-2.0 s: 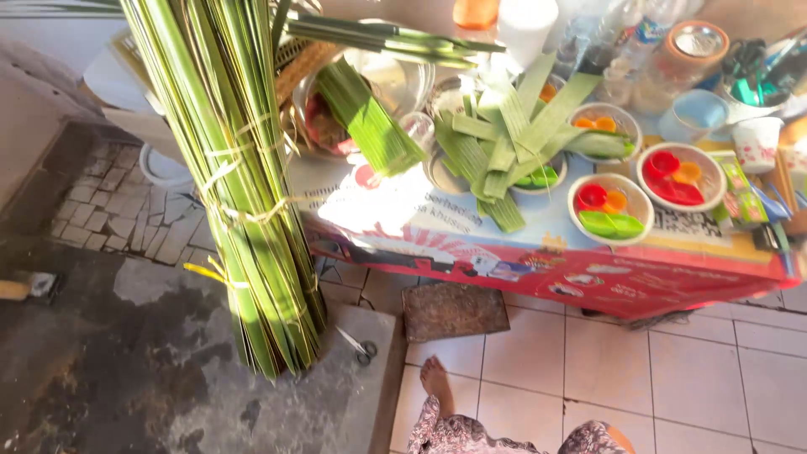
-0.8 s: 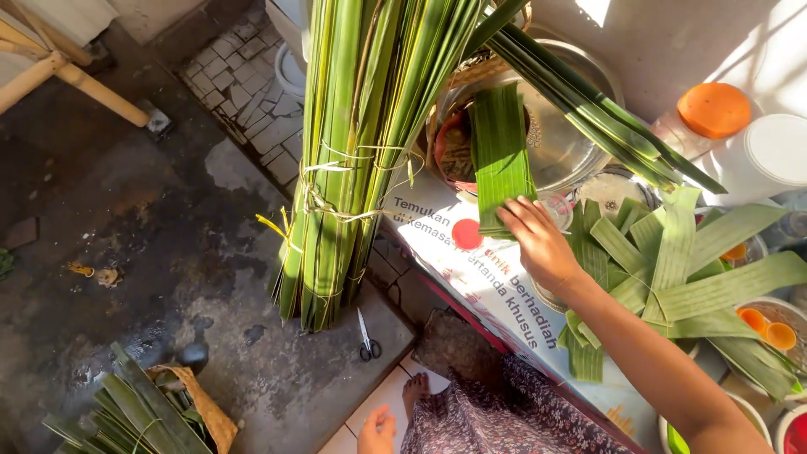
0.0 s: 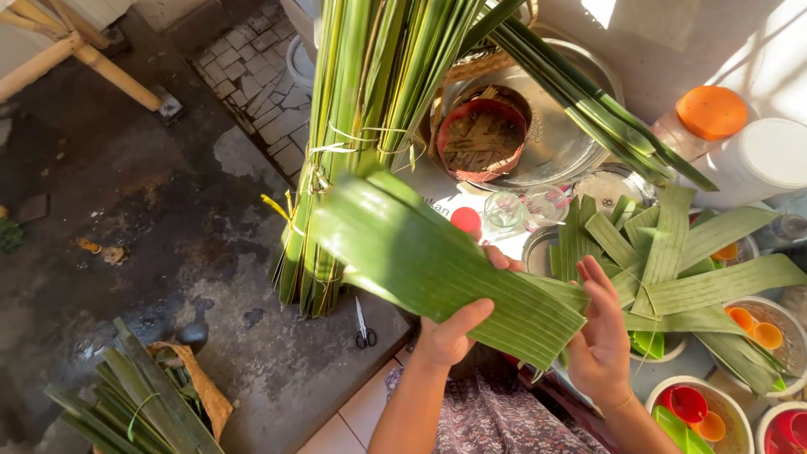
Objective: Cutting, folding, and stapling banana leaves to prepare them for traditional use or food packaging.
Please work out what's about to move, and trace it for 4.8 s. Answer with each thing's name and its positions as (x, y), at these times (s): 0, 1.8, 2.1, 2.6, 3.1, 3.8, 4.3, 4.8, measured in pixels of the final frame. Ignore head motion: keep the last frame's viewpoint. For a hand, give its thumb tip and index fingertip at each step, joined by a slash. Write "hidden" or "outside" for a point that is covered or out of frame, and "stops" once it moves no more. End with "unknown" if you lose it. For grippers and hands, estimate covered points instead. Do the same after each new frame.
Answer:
stack of banana leaf sheets: (441, 271) outside hidden hidden hidden outside outside outside
black-handled scissors: (363, 327) (363, 327) (423, 345) (409, 333) outside outside outside outside
left hand: (486, 310)/(476, 235) outside unknown
right hand: (564, 331)/(562, 304) outside (424, 362)/(440, 352) (398, 341)/(416, 340) outside outside outside outside

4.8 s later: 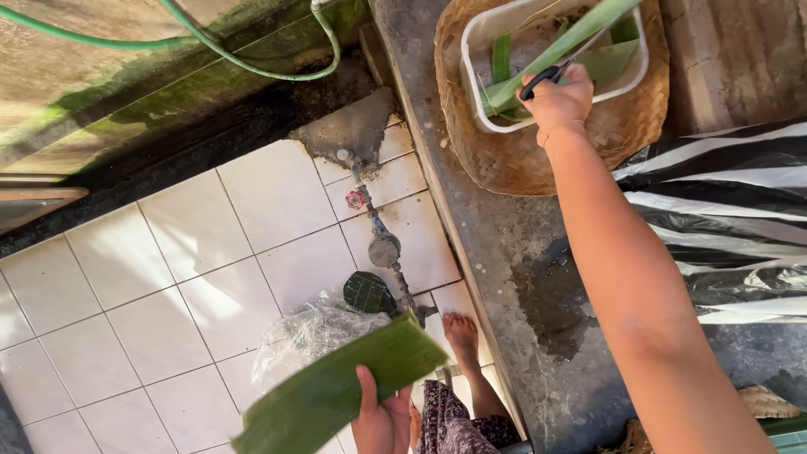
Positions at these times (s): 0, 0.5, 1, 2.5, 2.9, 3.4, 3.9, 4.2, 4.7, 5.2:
stack of banana leaf sheets: (338, 387) (363, 178) (385, 151) (409, 89) (409, 96) (406, 95) (402, 96) (395, 97) (415, 171) (425, 370)
black-handled scissors: (559, 71) (535, 276) (498, 182) (532, 106) (527, 102) (527, 97) (524, 103) (524, 103) (555, 133) (603, 422)
narrow pale green leaf strip: (565, 45) (541, 38) stops
left hand: (360, 370)/(363, 349) (387, 158)/(395, 139) (402, 134)/(421, 116) (451, 74)/(451, 75) (455, 78)/(450, 77) (458, 79)/(456, 77) (461, 82)/(463, 81) (459, 83)/(460, 82) (417, 163)/(449, 153) (504, 423)/(507, 396)
right hand: (529, 74)/(555, 68) (522, 276)/(517, 250) (481, 213)/(481, 189) (502, 128)/(532, 76) (506, 112)/(534, 68) (502, 108)/(510, 93) (502, 110)/(509, 91) (503, 115)/(518, 85) (535, 139)/(542, 122) (541, 430)/(562, 415)

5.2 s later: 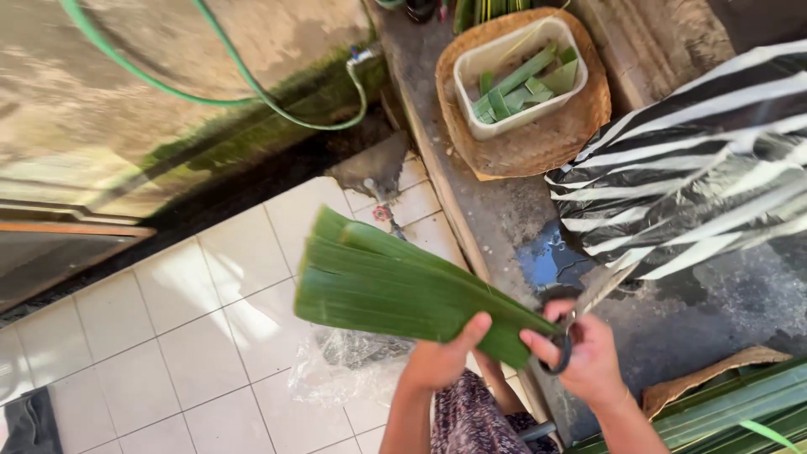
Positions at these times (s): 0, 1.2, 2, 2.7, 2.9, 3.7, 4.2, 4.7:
stack of banana leaf sheets: (416, 290) hidden outside outside outside outside stops
black-handled scissors: (574, 315) hidden outside outside outside hidden hidden outside
left hand: (483, 317)/(487, 303) outside outside outside outside outside outside outside
right hand: (527, 339)/(543, 324) outside outside outside outside outside outside outside

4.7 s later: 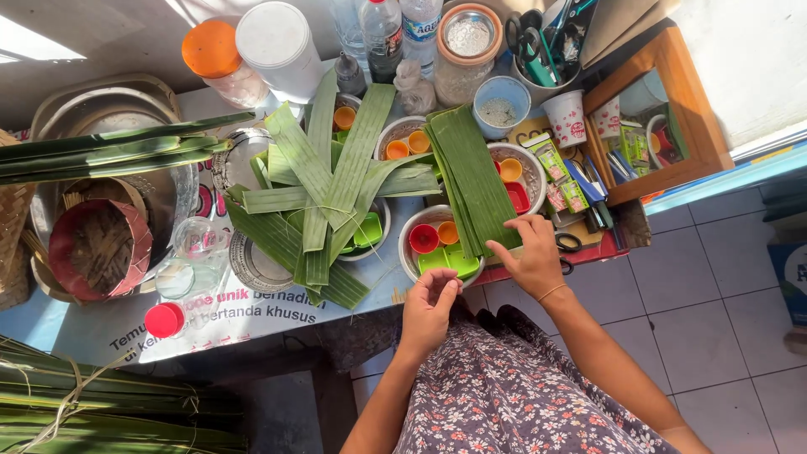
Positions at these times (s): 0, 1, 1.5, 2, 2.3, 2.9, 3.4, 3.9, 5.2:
single banana leaf sheet: hidden (475, 191) (446, 253) (461, 244) (461, 248) (451, 238) (463, 238) (453, 236) (441, 236)
left hand: (454, 283)/(456, 277) (453, 278)/(461, 276) (447, 246)/(463, 219) (438, 242)/(467, 230) (448, 249)/(485, 238) (448, 240)/(479, 230) (457, 242)/(478, 242) (447, 240)/(469, 239) (433, 238)/(451, 240)
right hand: (493, 245)/(510, 225) (512, 239)/(510, 232) (509, 304)/(507, 281) (488, 282)/(486, 267) (479, 263)/(486, 258) (497, 265)/(492, 258) (508, 270)/(496, 278) (489, 272)/(478, 275) (482, 260)/(487, 282)

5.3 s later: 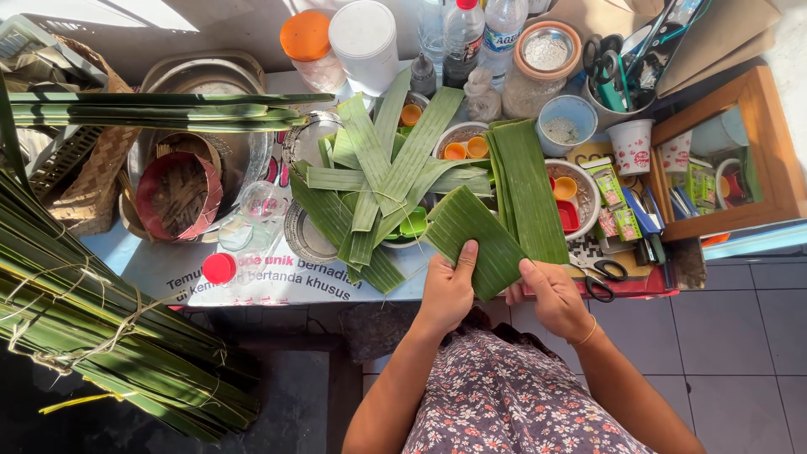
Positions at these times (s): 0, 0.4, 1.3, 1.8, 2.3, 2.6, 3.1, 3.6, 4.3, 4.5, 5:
single banana leaf sheet: (477, 242) (511, 255) (524, 247) (509, 284) (521, 268) (519, 278) (515, 288) (511, 292) (516, 295) (518, 294) (530, 297)
left hand: (470, 243)/(488, 246) (475, 244)/(506, 278) (352, 235)/(290, 205) (486, 248)/(517, 252) (498, 253)/(500, 261) (498, 259)/(495, 257) (494, 261)/(492, 246) (498, 267)/(492, 247) (499, 273)/(498, 256) (498, 271)/(498, 257) (512, 276)/(508, 264)
right hand: (525, 265)/(516, 291) (515, 261)/(510, 249) (532, 233)/(527, 223) (540, 255)/(540, 207) (527, 249)/(517, 235) (514, 254)/(505, 246) (509, 257)/(510, 245) (514, 266)/(506, 252) (515, 269)/(513, 254) (520, 267)/(519, 252) (555, 253)/(543, 265)

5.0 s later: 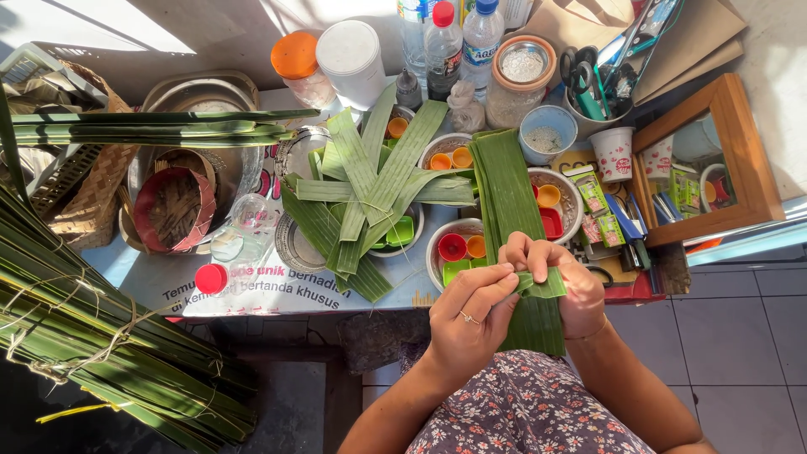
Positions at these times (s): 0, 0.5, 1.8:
single banana leaf sheet: (535, 311) (528, 321) (521, 347)
left hand: (517, 291)/(513, 279) (510, 291)/(508, 274) (500, 308)/(499, 296)
right hand: (559, 269)/(547, 280) (530, 273)/(535, 267) (515, 301)/(516, 295)

